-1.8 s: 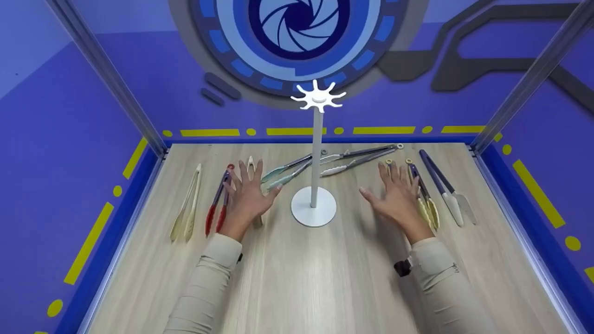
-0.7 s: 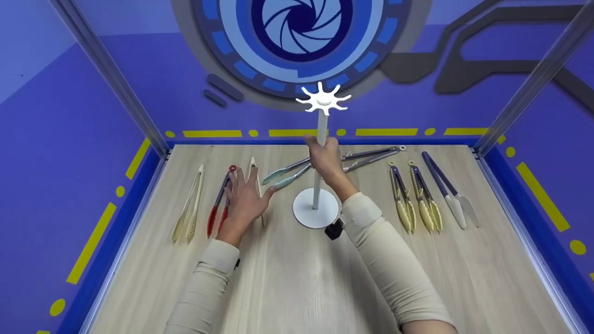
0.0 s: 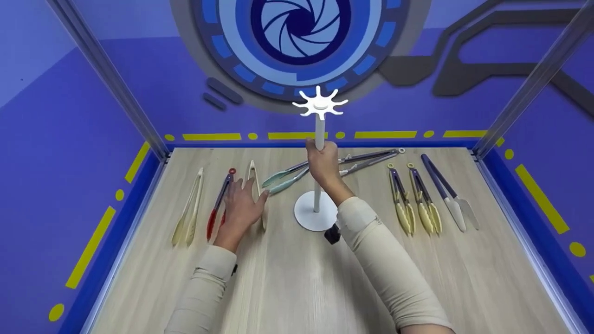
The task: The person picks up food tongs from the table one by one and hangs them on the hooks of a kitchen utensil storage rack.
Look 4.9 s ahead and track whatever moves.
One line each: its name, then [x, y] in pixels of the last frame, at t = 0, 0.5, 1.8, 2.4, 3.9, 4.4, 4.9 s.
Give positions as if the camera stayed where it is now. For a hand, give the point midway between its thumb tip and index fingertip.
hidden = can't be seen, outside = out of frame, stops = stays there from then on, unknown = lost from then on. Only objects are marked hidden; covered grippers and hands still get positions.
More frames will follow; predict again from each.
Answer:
white utensil rack with hooks: [318, 163] [350, 160] [377, 161] stops
left hand: [264, 187] [265, 188] [261, 195] [264, 194] [251, 196] [219, 193] [198, 203]
right hand: [316, 152] [346, 149] [373, 150] [394, 127] [396, 100] stops

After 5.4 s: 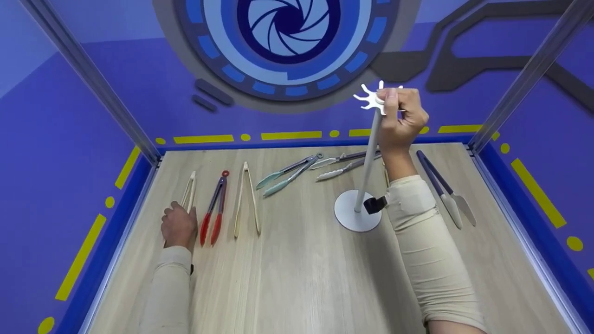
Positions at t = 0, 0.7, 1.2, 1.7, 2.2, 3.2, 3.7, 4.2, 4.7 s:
cream tongs with broad tips: [185, 206] [186, 205] [187, 205] [187, 205] [187, 200] [189, 179] [211, 169] [235, 161] [263, 151]
left hand: [189, 210] [189, 210] [189, 212] [190, 211] [192, 214] [198, 196] [220, 185] [244, 182] [269, 173]

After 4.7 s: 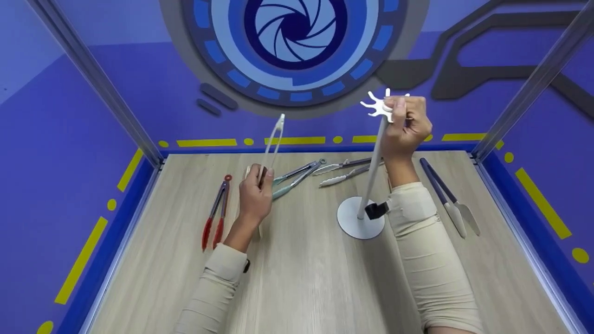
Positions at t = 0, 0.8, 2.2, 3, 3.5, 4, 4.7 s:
cream tongs with broad tips: [268, 157] [304, 151] [333, 134] [336, 133] [342, 135] [348, 140] [354, 142]
left hand: [273, 179] [304, 172] [330, 159] [333, 159] [338, 160] [350, 165] [360, 166]

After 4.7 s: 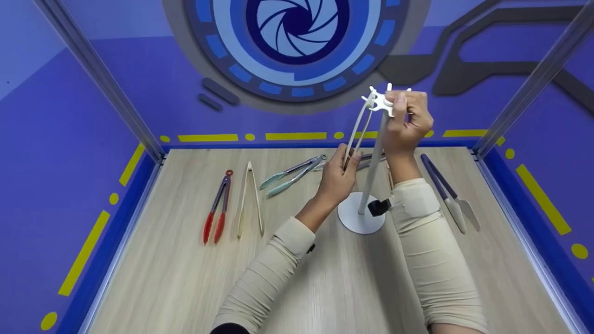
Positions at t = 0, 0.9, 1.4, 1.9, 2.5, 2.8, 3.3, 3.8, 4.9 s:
cream tongs with broad tips: [355, 136] [349, 137] [343, 141] [340, 142] [351, 142] stops
left hand: [361, 161] [356, 162] [351, 164] [338, 168] [289, 187] [249, 194] [223, 209] stops
right hand: [397, 101] [393, 96] [389, 98] [386, 101] [383, 101] [383, 101] [384, 100] [387, 105] [392, 112]

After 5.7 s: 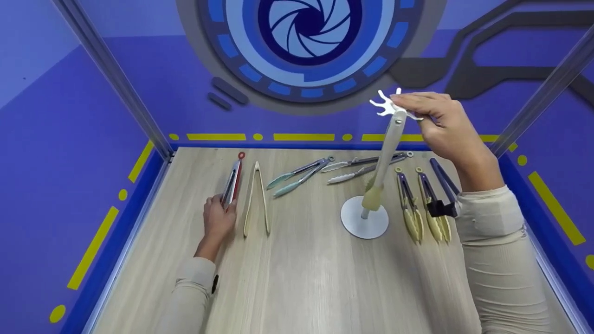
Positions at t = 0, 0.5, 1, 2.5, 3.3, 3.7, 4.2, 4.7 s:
red and steel tongs: [229, 190] [266, 166] [317, 142] [347, 145] [357, 150] stops
left hand: [234, 201] [267, 182] [316, 164] [342, 165] [356, 170] [360, 169] [363, 170] [367, 171]
right hand: [410, 109] [403, 113] [400, 105] stops

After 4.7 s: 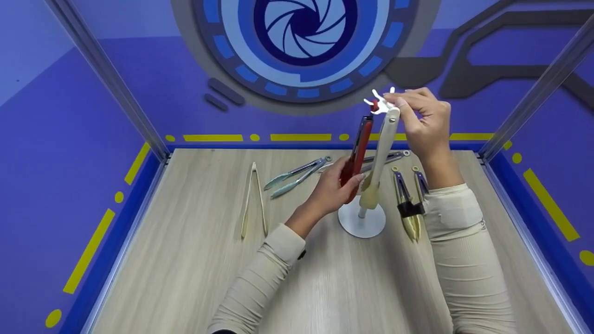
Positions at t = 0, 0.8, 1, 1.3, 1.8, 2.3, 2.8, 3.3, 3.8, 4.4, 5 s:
left hand: [364, 170] [365, 175] [364, 173] [353, 173] [293, 186] [260, 202] [263, 202] [261, 204] stops

